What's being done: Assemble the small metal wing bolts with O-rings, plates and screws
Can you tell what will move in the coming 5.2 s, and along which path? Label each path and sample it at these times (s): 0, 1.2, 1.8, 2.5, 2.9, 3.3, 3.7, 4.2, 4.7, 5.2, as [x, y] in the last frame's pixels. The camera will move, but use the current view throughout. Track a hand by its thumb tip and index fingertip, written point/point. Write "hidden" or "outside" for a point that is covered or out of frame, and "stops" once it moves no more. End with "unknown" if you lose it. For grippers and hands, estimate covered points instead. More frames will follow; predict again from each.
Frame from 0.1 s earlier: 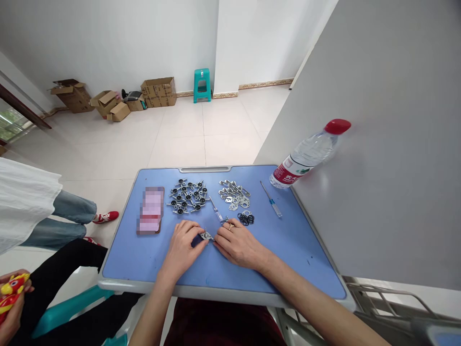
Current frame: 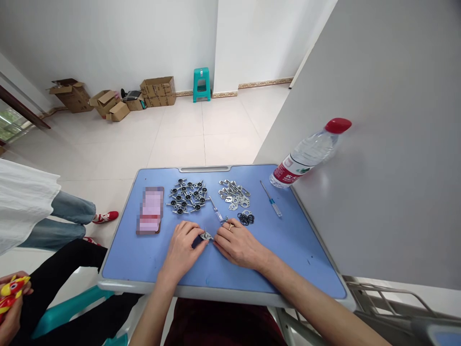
right hand: [214, 239]/[220, 245] [215, 238]/[219, 245] [216, 236]/[218, 243] [217, 235]/[219, 245] [216, 236]/[220, 245] [238, 210]/[236, 213] [239, 219]/[236, 223] [238, 219]/[236, 223] [217, 228]/[211, 234] [214, 232]/[207, 229]

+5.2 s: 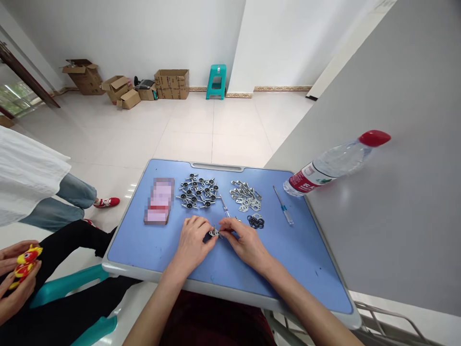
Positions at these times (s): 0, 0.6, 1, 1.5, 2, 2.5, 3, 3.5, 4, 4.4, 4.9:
small clear-handled screwdriver: [225, 209] [225, 209] [225, 209] [225, 209] [225, 209] [225, 209] [230, 202] [228, 220] [228, 222] [227, 224] [221, 231]
right hand: [224, 229]/[218, 225] [225, 233]/[213, 235] [226, 233]/[216, 230] [225, 235]/[215, 234] [229, 231]/[220, 229] [232, 214]/[232, 213] [236, 208]/[236, 211] [234, 213]/[229, 217] [229, 222]/[224, 225] [227, 223]/[223, 226] [225, 229]/[211, 217]

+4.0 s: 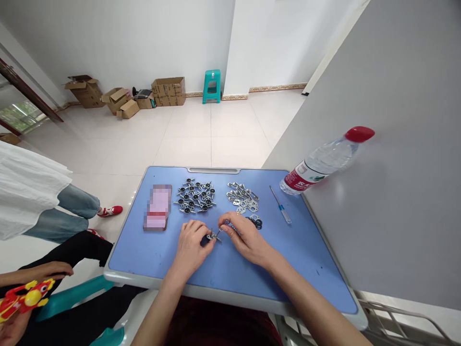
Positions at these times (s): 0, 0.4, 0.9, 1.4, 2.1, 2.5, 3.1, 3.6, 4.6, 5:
small clear-handled screwdriver: [223, 225] [222, 227] [216, 234] [217, 234] [219, 232] [220, 230] [220, 231] [220, 231] [225, 230] [223, 220]
left hand: [211, 237]/[211, 239] [211, 236]/[211, 239] [211, 237]/[211, 239] [211, 236]/[210, 239] [211, 236]/[210, 239] [211, 238]/[211, 239] [212, 237]/[211, 238] [212, 236]/[212, 238] [214, 241]/[208, 238] [218, 251]/[220, 252]
right hand: [223, 225]/[219, 228] [222, 226]/[218, 230] [220, 232]/[206, 221] [216, 230]/[207, 224] [222, 232]/[209, 223] [224, 230]/[211, 219] [222, 229]/[212, 220] [219, 232]/[212, 225] [225, 224]/[218, 220] [229, 217]/[223, 214]

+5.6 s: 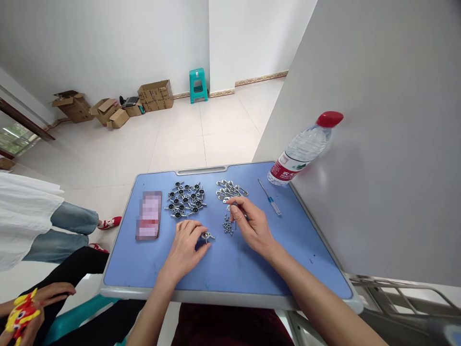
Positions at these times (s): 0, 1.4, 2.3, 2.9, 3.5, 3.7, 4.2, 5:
right hand: [233, 207]/[226, 205] [230, 213]/[225, 216] [217, 235]/[219, 240] [230, 229]/[226, 234] [229, 231]/[226, 234] [226, 228]/[223, 229] [225, 223]/[222, 224] [215, 227]/[213, 230]

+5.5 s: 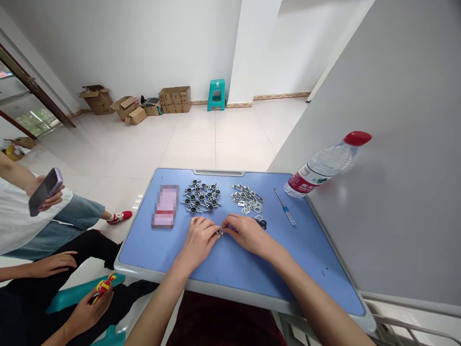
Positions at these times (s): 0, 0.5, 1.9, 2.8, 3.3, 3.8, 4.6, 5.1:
right hand: [226, 228]/[223, 230] [231, 225]/[227, 231] [227, 217]/[227, 217] [226, 212]/[227, 221] [227, 213]/[229, 222] [225, 218]/[220, 218] [229, 217]/[215, 210] [231, 216]/[218, 211]

